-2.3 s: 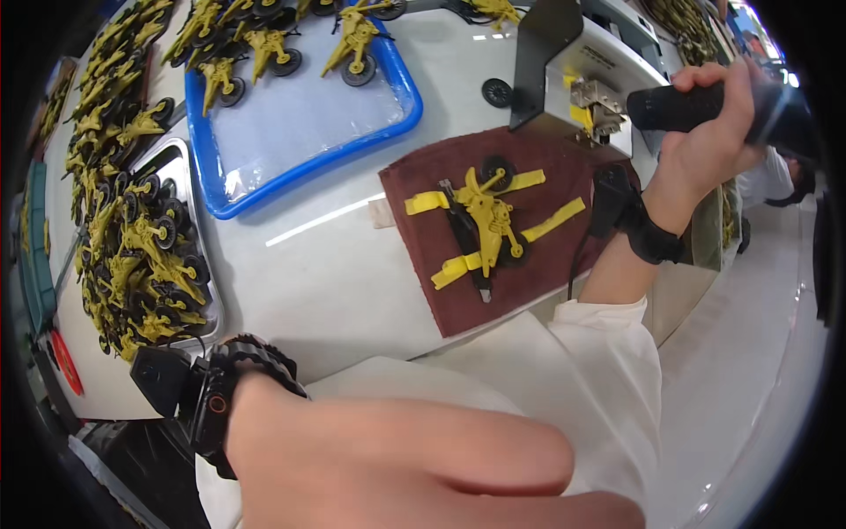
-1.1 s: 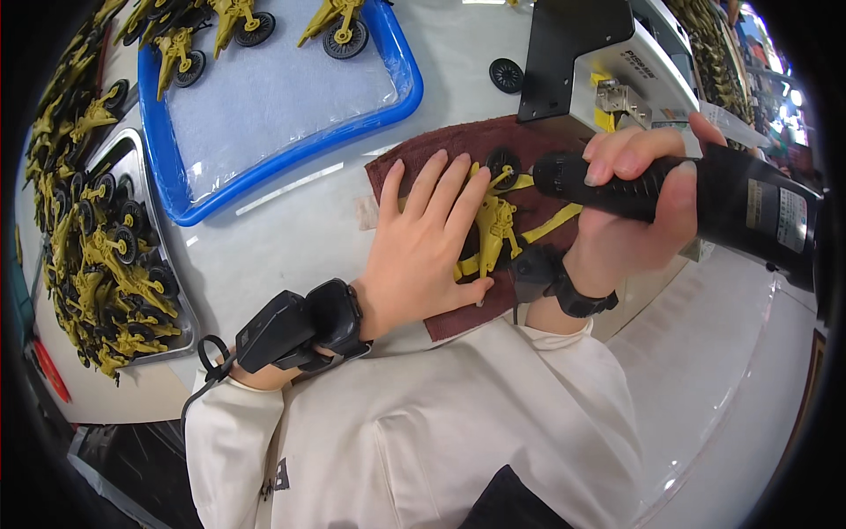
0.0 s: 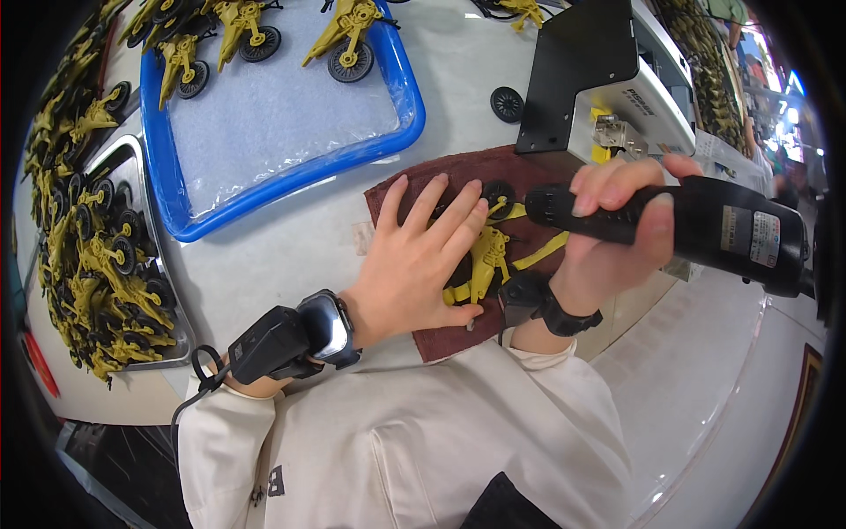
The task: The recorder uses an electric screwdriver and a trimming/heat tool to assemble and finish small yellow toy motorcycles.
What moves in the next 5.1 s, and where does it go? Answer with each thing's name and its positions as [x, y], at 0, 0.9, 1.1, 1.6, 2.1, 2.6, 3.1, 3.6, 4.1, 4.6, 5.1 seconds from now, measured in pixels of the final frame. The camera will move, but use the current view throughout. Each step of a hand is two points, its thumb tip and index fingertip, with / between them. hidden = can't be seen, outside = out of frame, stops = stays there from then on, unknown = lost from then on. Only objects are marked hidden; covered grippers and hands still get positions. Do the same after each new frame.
black electric screwdriver: [674, 222] [748, 224] [679, 347] [658, 273] [750, 259] [672, 314] [664, 315] [655, 320] [743, 246] [650, 368] [652, 344]
right hand: [664, 207]/[677, 153] [746, 190]/[755, 170] [668, 366]/[723, 269] [584, 255]/[624, 189] [777, 249]/[778, 216] [677, 323]/[699, 235] [659, 318]/[689, 235] [606, 302]/[650, 260] [754, 231]/[760, 184] [649, 419]/[674, 314] [634, 378]/[657, 292]

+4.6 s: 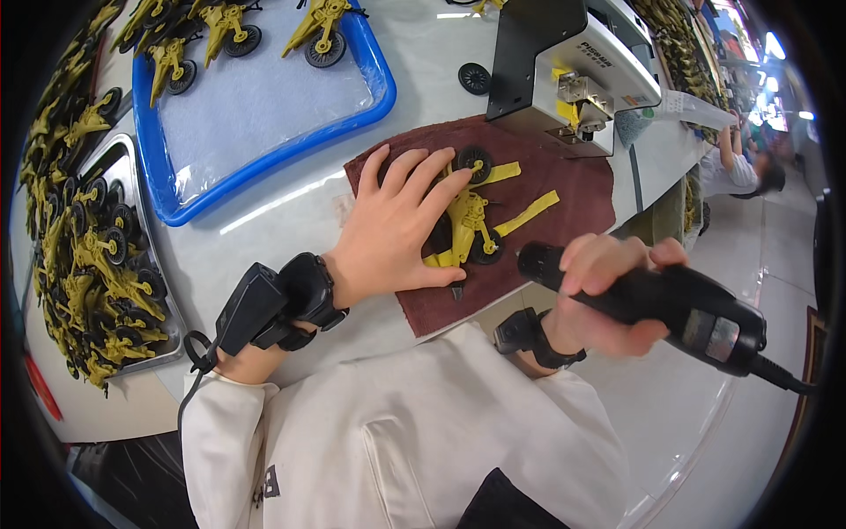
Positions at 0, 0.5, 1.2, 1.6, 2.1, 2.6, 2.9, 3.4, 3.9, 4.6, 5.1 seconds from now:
black electric screwdriver: [648, 299] [644, 268] [714, 224] [636, 304] [549, 260] [632, 167] [631, 181] [647, 184] [644, 185] stops
yellow toy motorcycle: [465, 216] [467, 209] [463, 210] [459, 200] [455, 210] [450, 224] [68, 249] [75, 269] stops
yellow toy motorcycle: [168, 62] [168, 62] [168, 62] [168, 62] [168, 62] [168, 62] [168, 62] [168, 66] [169, 69] [146, 42] [435, 171]
left hand: [454, 268]/[467, 175] [456, 263]/[467, 167] [453, 268]/[466, 168] [450, 258]/[462, 155] [452, 270]/[454, 178] [453, 288]/[439, 153] [110, 268]/[45, 252] [252, 71]/outside [205, 84]/[179, 43] [126, 71]/[133, 50] [430, 221]/[441, 197]
right hand: [659, 354]/[662, 241] [632, 304]/[639, 220] [716, 223]/[715, 158] [567, 337]/[630, 234] [463, 277]/[503, 230] [611, 151]/[628, 133] [613, 159]/[621, 134] [627, 157]/[606, 172] [639, 167]/[637, 142] stops

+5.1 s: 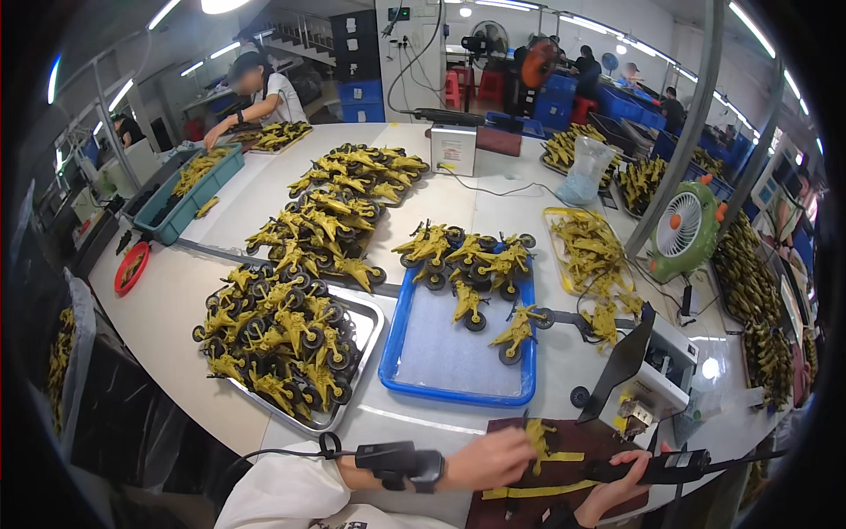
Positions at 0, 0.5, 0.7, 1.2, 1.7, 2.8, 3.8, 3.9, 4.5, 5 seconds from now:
black electric screwdriver: [654, 468] [656, 466] [656, 466] hidden hidden [650, 447] [640, 452] [636, 459] [644, 452] [652, 475]
yellow toy motorcycle: [535, 440] [540, 465] [540, 468] [534, 471] [536, 476] [550, 474] stops
left hand: [519, 465]/[532, 454] [520, 494]/[557, 434] [513, 500]/[557, 436] [517, 511]/[557, 449] [516, 514]/[559, 452] [365, 441]/[497, 179] [471, 485]/[580, 210] [467, 489]/[578, 211] [436, 501]/[535, 198] [208, 382]/[280, 202]
right hand: [651, 453]/[666, 438] [654, 451]/[667, 437] [651, 449]/[645, 451] [654, 449]/[630, 459] [655, 450]/[631, 460] [626, 437]/[649, 423] [608, 446]/[640, 430] [610, 446]/[640, 432] [620, 444]/[647, 430] [641, 463]/[668, 448]

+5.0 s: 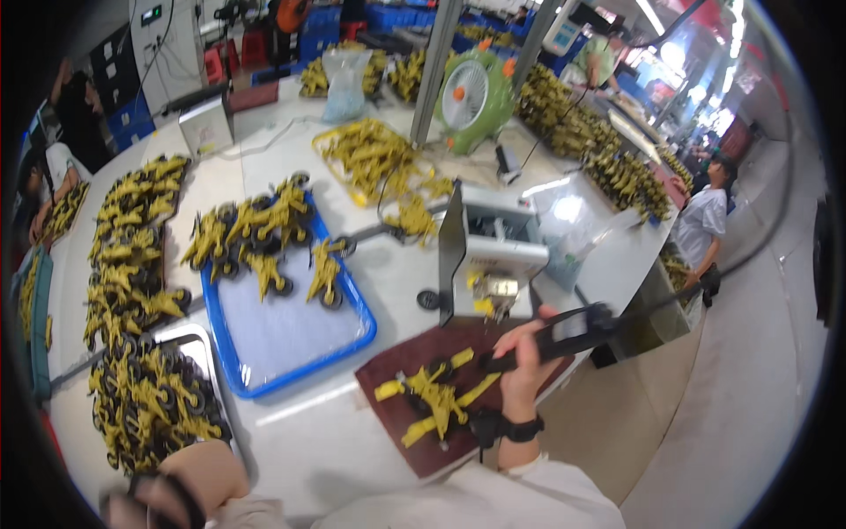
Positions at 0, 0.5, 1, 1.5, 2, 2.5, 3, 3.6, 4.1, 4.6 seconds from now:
black electric screwdriver: [553, 339] [576, 252] [534, 368] [509, 368] [507, 370] [493, 364] [564, 253] [514, 341] [506, 331] [508, 333]
right hand: [529, 336]/[552, 305] [557, 240]/[568, 216] [522, 381]/[530, 312] [470, 388]/[487, 336] [456, 387]/[482, 337] [454, 380]/[475, 331] [531, 244]/[555, 221] [485, 339]/[507, 295] [478, 328]/[502, 297] [467, 334]/[495, 304]

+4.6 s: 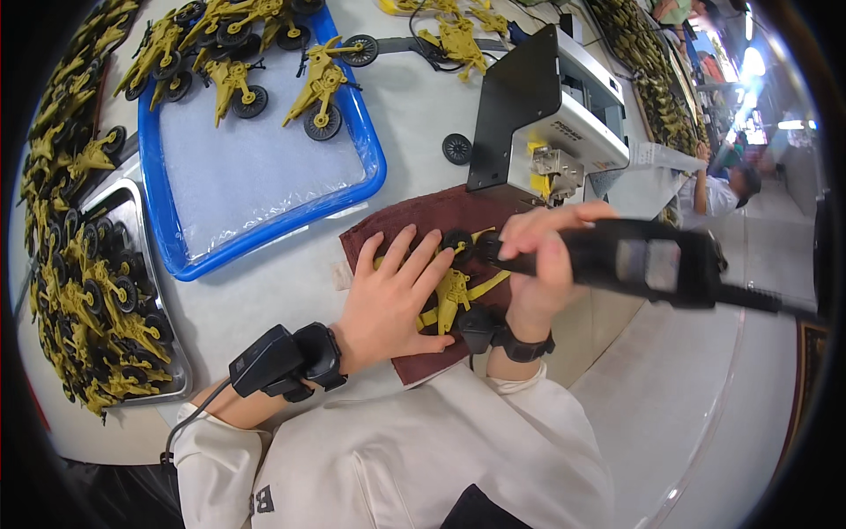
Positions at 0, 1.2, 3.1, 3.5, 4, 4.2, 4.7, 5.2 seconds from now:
black electric screwdriver: [608, 258] [605, 336] [625, 346] [588, 338] [570, 331] [563, 327] [601, 333] [599, 336]
yellow toy motorcycle: [451, 291] [453, 292] [453, 292] [450, 294] [441, 282] [437, 278] [446, 281] [448, 281]
left hand: [446, 335]/[451, 252] [445, 336]/[452, 254] [444, 339]/[451, 254] [455, 338]/[452, 297] [451, 334]/[445, 317] stops
right hand: [553, 237]/[596, 207] [583, 336]/[616, 269] [622, 315]/[662, 256] [624, 356]/[636, 287] [608, 346]/[611, 283] [602, 339]/[606, 277] [645, 350]/[653, 284] [639, 352]/[648, 285]

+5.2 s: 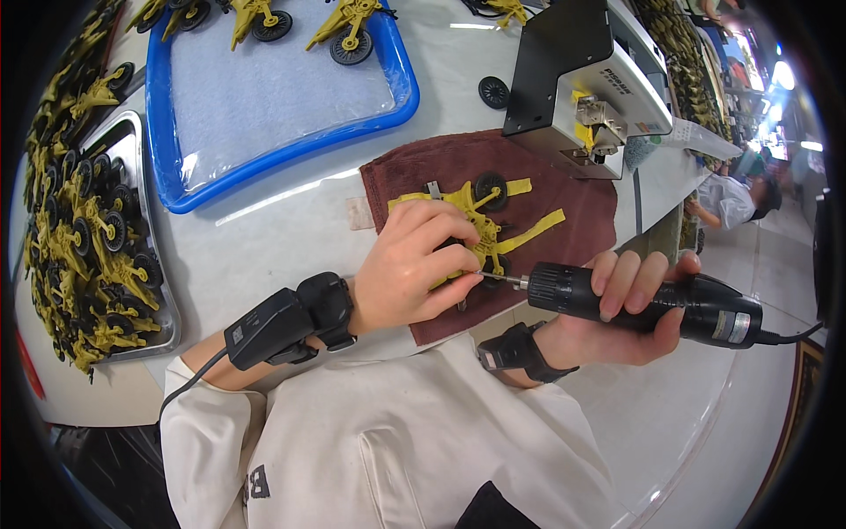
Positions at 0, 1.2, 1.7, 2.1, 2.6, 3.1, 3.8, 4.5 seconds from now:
black electric screwdriver: [644, 302] [645, 316] [646, 316] [651, 342] [639, 332] [635, 319] [717, 194] [634, 312]
left hand: [468, 278]/[468, 267] [469, 280]/[481, 268] [472, 279]/[479, 267] [476, 297]/[497, 218] unknown
right hand: [686, 324]/[697, 251] [685, 338]/[697, 272] [684, 339]/[697, 273] [665, 362]/[692, 296] [629, 334]/[664, 277] [597, 315]/[643, 270] [710, 169]/[730, 148] [558, 314]/[640, 249]

